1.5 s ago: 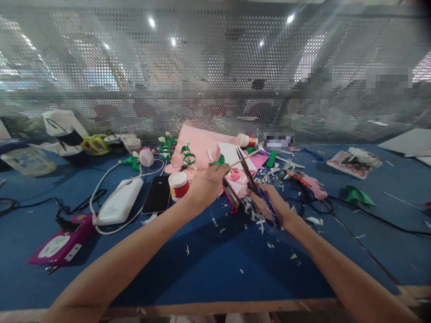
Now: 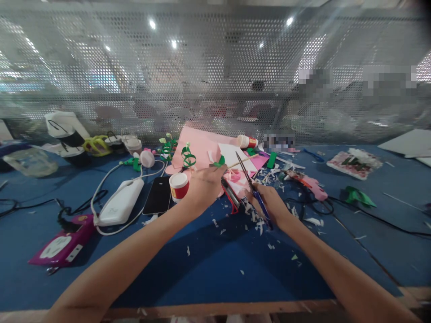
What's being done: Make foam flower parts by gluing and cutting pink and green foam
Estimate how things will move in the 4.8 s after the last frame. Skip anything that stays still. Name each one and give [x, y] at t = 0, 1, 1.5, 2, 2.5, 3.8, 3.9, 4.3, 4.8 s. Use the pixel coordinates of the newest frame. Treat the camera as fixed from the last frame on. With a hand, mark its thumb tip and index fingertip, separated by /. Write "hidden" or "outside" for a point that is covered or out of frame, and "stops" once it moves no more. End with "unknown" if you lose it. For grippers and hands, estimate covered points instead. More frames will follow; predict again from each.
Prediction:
blue-handled scissors: [253, 188] [256, 187] [258, 190] [261, 194] [262, 192] [260, 200] [261, 198] stops
thin wooden stick: [238, 163] [241, 163] [247, 172] [250, 178] [250, 173] [257, 184] [259, 183] [254, 178] [253, 181]
left hand: [217, 174]/[226, 168] [217, 174]/[230, 165] [224, 179]/[236, 171] [229, 186]/[242, 176] [228, 182]/[240, 174] [228, 189]/[244, 185] [229, 190]/[244, 186] [227, 185]/[241, 179] [227, 187]/[240, 182]
right hand: [248, 192]/[250, 197] [250, 192]/[251, 195] [246, 192]/[252, 197] [247, 194]/[252, 196] [254, 197]/[258, 197] [243, 197]/[243, 189] [243, 197]/[245, 193] [249, 193]/[251, 195] [246, 196]/[247, 193]

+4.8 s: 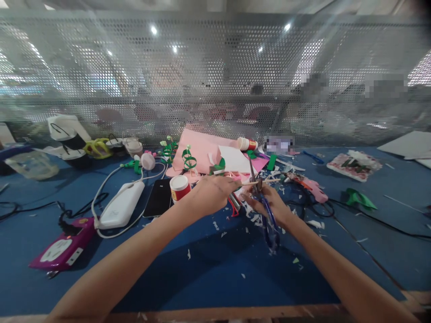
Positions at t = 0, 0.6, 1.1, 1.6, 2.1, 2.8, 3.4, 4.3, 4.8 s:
blue-handled scissors: [262, 197] [261, 197] [259, 196] [259, 194] [259, 194] [260, 194] [260, 193] [255, 188] [250, 189]
thin wooden stick: [253, 183] [252, 181] [253, 179] [251, 175] [250, 176] [248, 175] [246, 173] [241, 167] [236, 168]
left hand: [228, 189]/[240, 184] [229, 187]/[240, 183] [234, 190]/[238, 198] [228, 183]/[238, 176] [229, 184]/[237, 182] [233, 187]/[236, 195] [232, 181]/[234, 187] [217, 180]/[226, 176] [213, 179]/[223, 172]

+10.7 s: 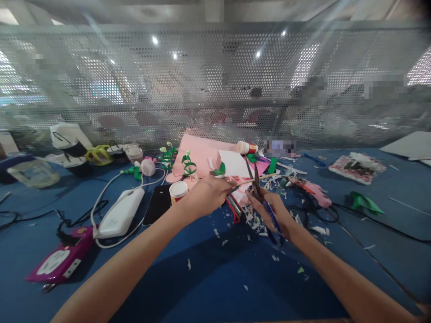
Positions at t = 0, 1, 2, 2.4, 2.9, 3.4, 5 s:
left hand: [228, 189]/[238, 189] [232, 188]/[238, 190] [230, 186]/[238, 185] [225, 187]/[236, 180] [235, 195]/[242, 198] [226, 190]/[235, 192] [224, 191]/[232, 189]
right hand: [249, 197]/[251, 204] [255, 196]/[256, 197] [246, 199]/[250, 202] [248, 198]/[253, 205] [249, 198]/[256, 203] [246, 199]/[253, 203] [246, 205]/[254, 209]

